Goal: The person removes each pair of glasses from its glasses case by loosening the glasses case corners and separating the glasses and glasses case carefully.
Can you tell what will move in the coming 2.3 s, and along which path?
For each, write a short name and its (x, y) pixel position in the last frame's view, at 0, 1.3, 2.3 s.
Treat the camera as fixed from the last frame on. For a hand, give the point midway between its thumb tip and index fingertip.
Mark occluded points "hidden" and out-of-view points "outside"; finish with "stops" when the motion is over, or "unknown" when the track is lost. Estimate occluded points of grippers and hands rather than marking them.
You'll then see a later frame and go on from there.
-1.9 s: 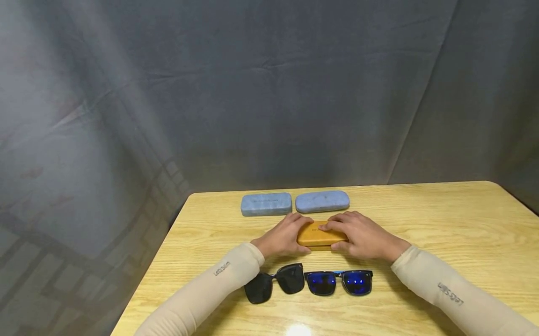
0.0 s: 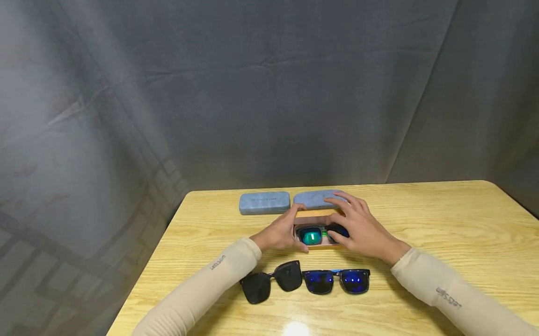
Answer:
green mirrored sunglasses: (323, 236) (333, 235) (372, 248)
right hand: (332, 230) (338, 233) (380, 247)

